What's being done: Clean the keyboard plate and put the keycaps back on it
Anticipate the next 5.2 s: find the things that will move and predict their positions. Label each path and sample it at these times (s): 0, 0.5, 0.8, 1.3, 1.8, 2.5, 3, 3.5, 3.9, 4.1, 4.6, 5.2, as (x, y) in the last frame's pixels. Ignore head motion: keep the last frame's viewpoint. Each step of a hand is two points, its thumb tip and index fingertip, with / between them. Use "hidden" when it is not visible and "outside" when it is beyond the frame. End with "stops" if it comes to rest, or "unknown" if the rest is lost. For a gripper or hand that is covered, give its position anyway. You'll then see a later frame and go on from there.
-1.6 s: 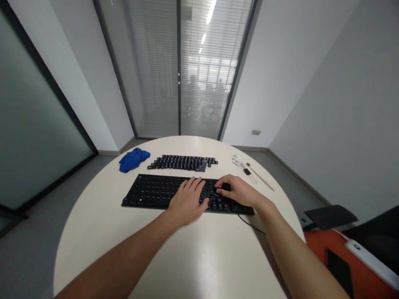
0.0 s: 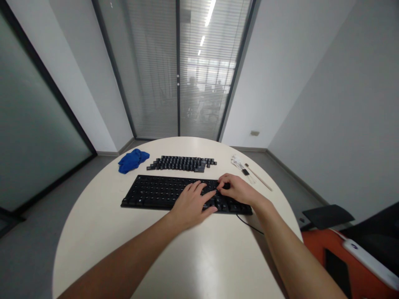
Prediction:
black keycap: (208, 165) (208, 165) (208, 165) (208, 167) (215, 176) (211, 187) (210, 187) (213, 185) (211, 184) (212, 185) (212, 189) (211, 189)
left hand: (216, 208)/(216, 192) (215, 208)/(215, 192) (214, 208)/(214, 191) (214, 208)/(214, 192) (214, 206)/(212, 190) (213, 204)/(210, 187) (212, 204)/(209, 187) (212, 204)/(210, 188) stops
right hand: (220, 190)/(219, 191) (218, 178)/(216, 179) (215, 175)/(213, 168) (211, 170)/(210, 165) (216, 176)/(215, 176) (213, 189)/(211, 188) (214, 192)/(210, 188) (215, 185)/(212, 186) (213, 185)/(212, 183) (213, 187)/(212, 182) (213, 188)/(211, 179) (216, 180)/(214, 179)

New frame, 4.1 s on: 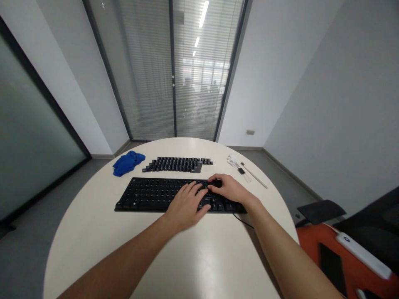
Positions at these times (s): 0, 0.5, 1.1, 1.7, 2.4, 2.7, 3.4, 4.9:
black keycap: (212, 163) (212, 163) (212, 163) (212, 163) (212, 166) (215, 171) (216, 180) (212, 187)
right hand: (209, 186)/(208, 182) (209, 188)/(207, 179) (212, 180)/(210, 179) (215, 174)/(215, 167) (213, 170)/(214, 164) (217, 171)/(217, 170) (216, 183)/(215, 182) (215, 191)/(210, 189)

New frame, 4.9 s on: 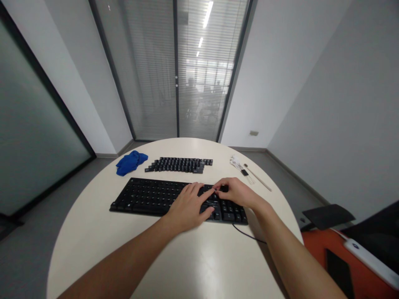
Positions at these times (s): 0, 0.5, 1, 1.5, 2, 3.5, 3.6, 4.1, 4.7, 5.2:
black keycap: (211, 164) (211, 164) (211, 164) (211, 164) (211, 164) (214, 168) (214, 172) (212, 184) (210, 190) (210, 189)
left hand: (212, 208)/(214, 190) (213, 209)/(215, 191) (215, 214)/(215, 191) (216, 221)/(215, 191) stops
right hand: (218, 192)/(212, 190) (219, 189)/(216, 191) (217, 189)/(217, 192) (218, 190)/(218, 192) (218, 193)/(217, 191) (214, 171)/(214, 168) (215, 174)/(215, 172) (213, 186)/(212, 184) (211, 192)/(208, 189) (211, 190)/(210, 190)

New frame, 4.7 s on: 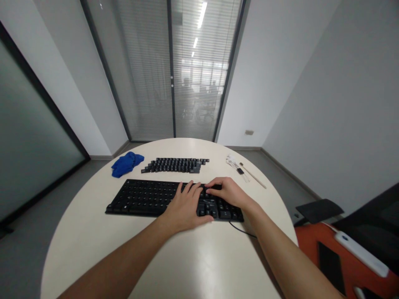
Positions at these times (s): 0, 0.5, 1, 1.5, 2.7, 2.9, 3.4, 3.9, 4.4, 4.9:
black keycap: (203, 164) (203, 164) (203, 164) (203, 164) (203, 164) (203, 164) (203, 164) (203, 164) (206, 174) (204, 182)
right hand: (207, 191)/(205, 188) (207, 189)/(206, 189) (207, 190)/(207, 190) (210, 191)/(208, 190) (210, 189)/(208, 190) (209, 184)/(207, 185) (207, 176)/(208, 167) (204, 168)/(204, 161) (209, 174)/(209, 173) (206, 184)/(204, 183)

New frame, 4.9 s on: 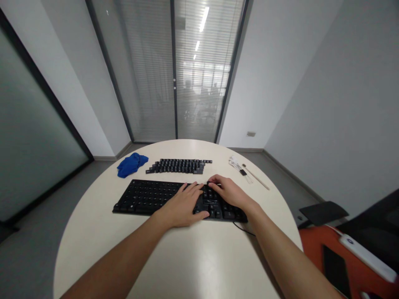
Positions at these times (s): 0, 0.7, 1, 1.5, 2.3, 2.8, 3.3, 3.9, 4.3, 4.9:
black keycap: (208, 183) (204, 187) (204, 187) (203, 188) (205, 186) (207, 188) stops

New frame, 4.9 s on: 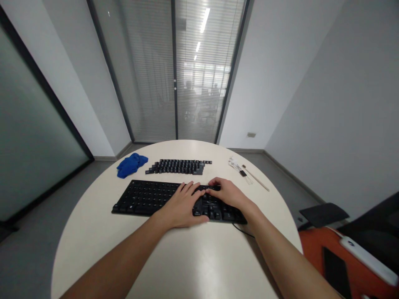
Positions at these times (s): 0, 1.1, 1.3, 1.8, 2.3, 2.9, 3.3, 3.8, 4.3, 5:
black keycap: (211, 162) (211, 162) (211, 162) (211, 162) (213, 166) (216, 183) stops
right hand: (208, 190)/(208, 186) (221, 180)/(220, 181) (219, 179)/(219, 178) (214, 168)/(213, 158) (214, 168)/(215, 167) (216, 185)/(215, 185) (215, 185)/(212, 185) stops

